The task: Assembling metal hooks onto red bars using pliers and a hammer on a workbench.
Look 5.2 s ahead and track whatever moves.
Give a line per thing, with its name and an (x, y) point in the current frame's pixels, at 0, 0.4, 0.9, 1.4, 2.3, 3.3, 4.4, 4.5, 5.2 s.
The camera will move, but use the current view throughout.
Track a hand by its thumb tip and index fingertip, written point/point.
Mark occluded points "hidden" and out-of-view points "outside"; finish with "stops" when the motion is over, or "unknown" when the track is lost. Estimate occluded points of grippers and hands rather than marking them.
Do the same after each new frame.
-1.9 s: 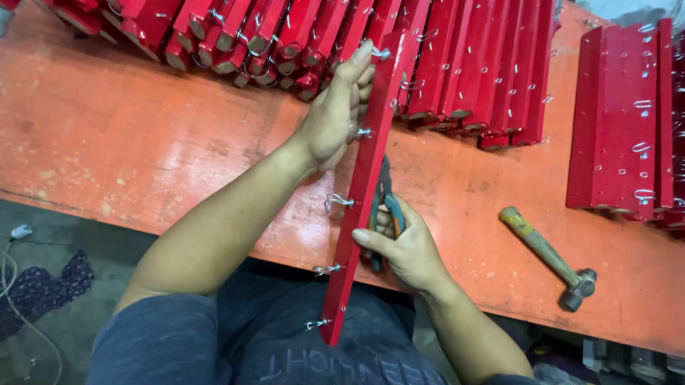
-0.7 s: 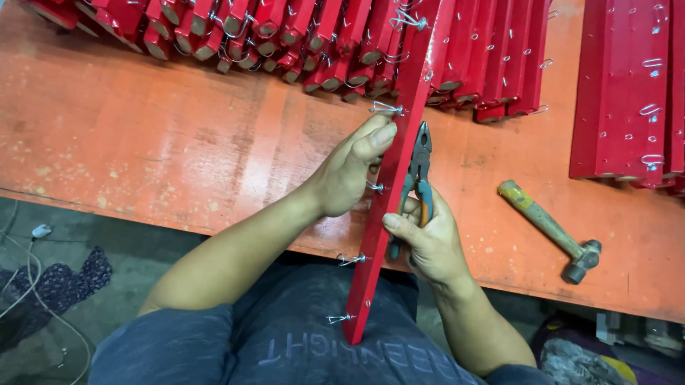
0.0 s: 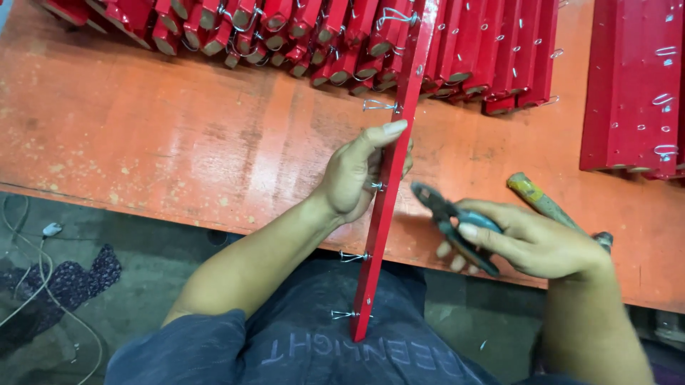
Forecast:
red bar with metal hooks: (392, 184) (397, 188) (382, 180) (365, 171) (384, 132) (442, 81) (316, 185) (316, 176) (302, 181)
pliers with teal and orange handles: (449, 217) (444, 220) (422, 222) (391, 220) (428, 101) (481, 88) (344, 156) (344, 153) (386, 156)
left hand: (399, 125)/(399, 157) (415, 136)/(395, 163) (395, 133)/(400, 143) (357, 107)/(377, 130) (327, 81)/(338, 55) (348, 165)/(362, 179) (320, 175)/(327, 126) (321, 173)/(323, 123) (326, 161)/(314, 110)
right hand: (461, 228)/(448, 246) (457, 230)/(454, 254) (434, 214)/(427, 262) (399, 229)/(373, 242) (441, 141)/(406, 115) (465, 71)/(451, 84) (315, 199)/(305, 170) (317, 197)/(341, 190) (393, 176)/(385, 182)

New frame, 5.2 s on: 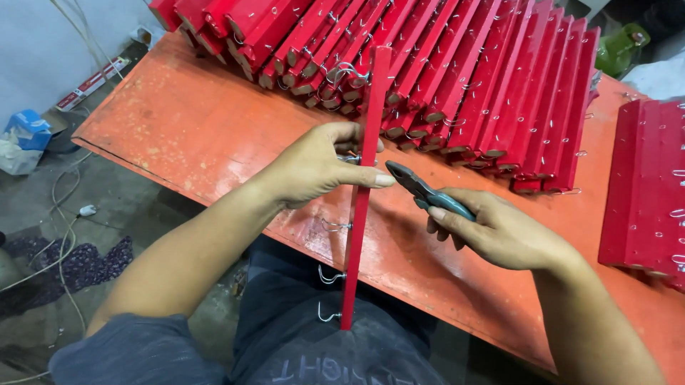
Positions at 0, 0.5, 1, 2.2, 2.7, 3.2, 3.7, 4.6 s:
red bar with metal hooks: (363, 198) (368, 203) (373, 211) (374, 203) (398, 209) (399, 209) (392, 209) (379, 214)
pliers with teal and orange handles: (430, 198) (431, 200) (435, 204) (414, 216) (418, 210) (418, 211) (411, 210) (417, 211)
left hand: (389, 185)/(384, 147) (392, 197)/(394, 149) (395, 207)/(392, 172) (400, 178)/(398, 152) (417, 106)/(417, 80) (418, 94)/(432, 73) (418, 93)/(435, 71) (428, 129)/(424, 93)
right hand: (434, 214)/(424, 220) (451, 219)/(439, 237) (452, 218)/(448, 242) (416, 221)/(397, 220) (385, 231)/(393, 208) (386, 236)/(390, 213) (379, 238)/(387, 216) (414, 218)/(401, 230)

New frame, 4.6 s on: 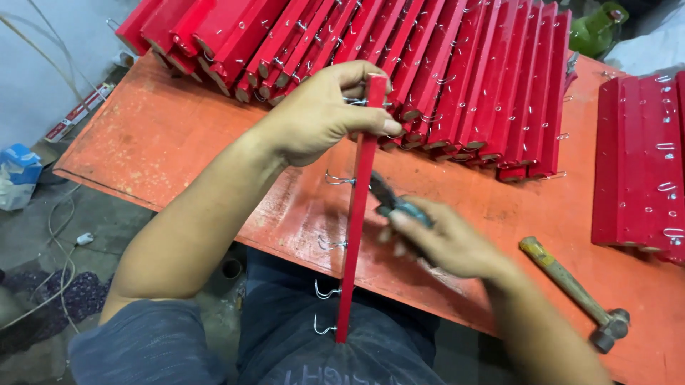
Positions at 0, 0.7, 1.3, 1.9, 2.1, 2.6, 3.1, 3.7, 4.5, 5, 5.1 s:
red bar with metal hooks: (356, 217) (365, 221) (349, 217) (350, 208) (356, 205) (387, 195) (413, 179) (517, 98) (471, 40) (462, 38) (462, 39)
pliers with teal and orange handles: (397, 210) (448, 143) (389, 170) (383, 201) (373, 227) (407, 211) (440, 190) (578, 74) (505, 7) (490, 10) (492, 12)
left hand: (395, 129)/(389, 93) (400, 138)/(394, 105) (375, 129)/(372, 101) (368, 106)/(370, 77) (372, 104)/(377, 67) (397, 82)/(395, 50) (431, 92)/(426, 59) (445, 70)/(448, 51) (436, 81)/(452, 63) stops
right hand: (394, 217)/(385, 230) (461, 151)/(448, 169) (402, 155)/(386, 194) (385, 205)/(362, 205) (357, 253)/(367, 247) (375, 244)/(382, 221) (402, 215)/(409, 201) (525, 77)/(539, 88) (468, 24)/(480, 33) (458, 18)/(472, 34) (463, 18)/(477, 38)

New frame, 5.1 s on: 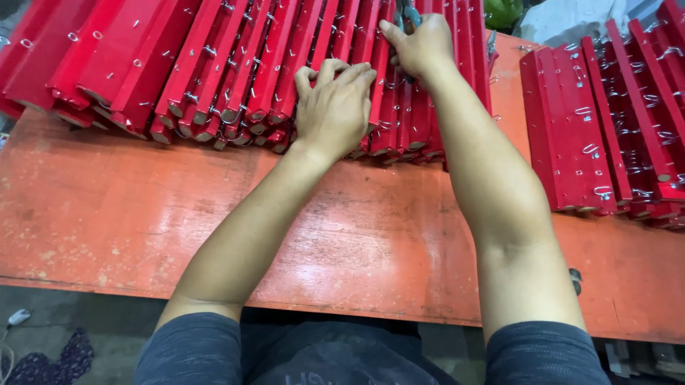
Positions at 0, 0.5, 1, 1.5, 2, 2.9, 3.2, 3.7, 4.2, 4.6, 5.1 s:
red bar with metal hooks: (382, 51) (389, 68) hidden hidden hidden hidden hidden hidden hidden hidden hidden
pliers with teal and orange handles: (407, 15) (494, 75) (651, 141) outside outside outside (612, 156) (617, 117) (473, 95) (461, 89) (425, 114)
red bar with metal hooks: hidden hidden hidden outside outside (654, 56) (498, 94) (404, 122) (390, 142) (397, 187) (383, 202)
left hand: (366, 92)/(375, 75) (379, 89)/(385, 72) (519, 108)/(526, 87) (655, 179)/(666, 155) (608, 176)/(613, 153) (539, 119)/(575, 68) (462, 90)/(478, 58) (372, 118)/(372, 123) (369, 159)/(369, 164) (417, 168)/(385, 166) (363, 34)/(360, 16)
right hand: (380, 24)/(398, 43) (475, 82)/(485, 84) (635, 158)/(656, 152) outside outside outside (635, 155)/(617, 127) (574, 103)/(640, 78) (427, 92)/(436, 99) (419, 97)/(428, 107) (388, 149)/(397, 144)

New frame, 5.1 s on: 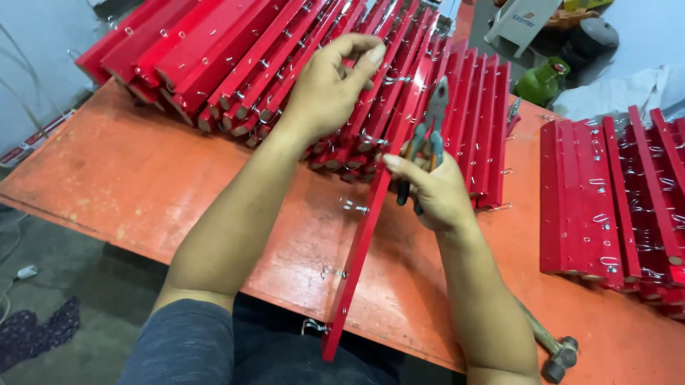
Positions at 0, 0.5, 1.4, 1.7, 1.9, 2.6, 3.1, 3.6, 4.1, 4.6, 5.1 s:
pliers with teal and orange handles: (427, 137) (411, 140) (385, 171) (383, 171) (386, 174) (433, 173) (432, 172) (433, 169) (411, 182) (380, 192) (386, 191)
red bar with metal hooks: (375, 205) (361, 208) (345, 228) (343, 230) (340, 228) (343, 235) (346, 239) (344, 239) (342, 237) (344, 236) (350, 232)
left hand: (380, 54)/(383, 45) (382, 89)/(386, 83) (360, 37)/(390, 101) (374, 54)/(387, 108) (377, 65)/(382, 111) (399, 97)/(380, 127) (401, 102)/(383, 130) (399, 101)/(380, 129) (392, 93)/(377, 123) (392, 92)/(378, 122) (371, 53)/(398, 103)
right hand: (389, 162)/(399, 160) (374, 175)/(379, 162) (358, 207)/(354, 178) (357, 207)/(354, 183) (376, 196)/(377, 189) (451, 181)/(435, 196) (446, 180)/(437, 197) (443, 174)/(445, 199) (419, 178)/(416, 205) (388, 187)/(369, 219) (358, 214)/(360, 193)

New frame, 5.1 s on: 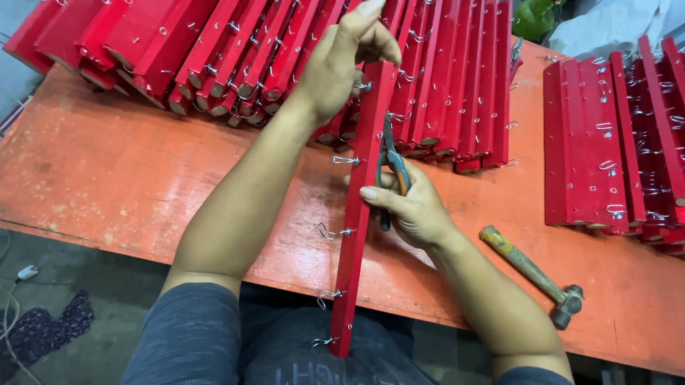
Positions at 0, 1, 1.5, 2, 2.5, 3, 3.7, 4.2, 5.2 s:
pliers with teal and orange handles: (391, 164) (390, 173) (388, 176) (391, 166) (425, 189) (417, 205) (407, 205) (378, 216) (397, 221)
red bar with metal hooks: (359, 217) (360, 218) (359, 220) (353, 217) (352, 219) (359, 228) (351, 220) (351, 214) (381, 199)
left hand: (367, 4)/(400, 64) (375, 94)/(388, 113) (380, 113)/(387, 120) (384, 118)/(387, 104) (384, 124)/(390, 115) (391, 137)/(396, 124) (377, 125)/(383, 120) (376, 120)/(379, 118) (389, 130)/(383, 118)
right hand: (364, 192)/(362, 168) (367, 195)/(372, 160) (365, 201)/(369, 166) (377, 183)/(376, 168) (433, 200)/(419, 207) (429, 210)/(412, 222) (412, 197)/(416, 230) (392, 207)/(369, 247) (371, 239)/(371, 216)

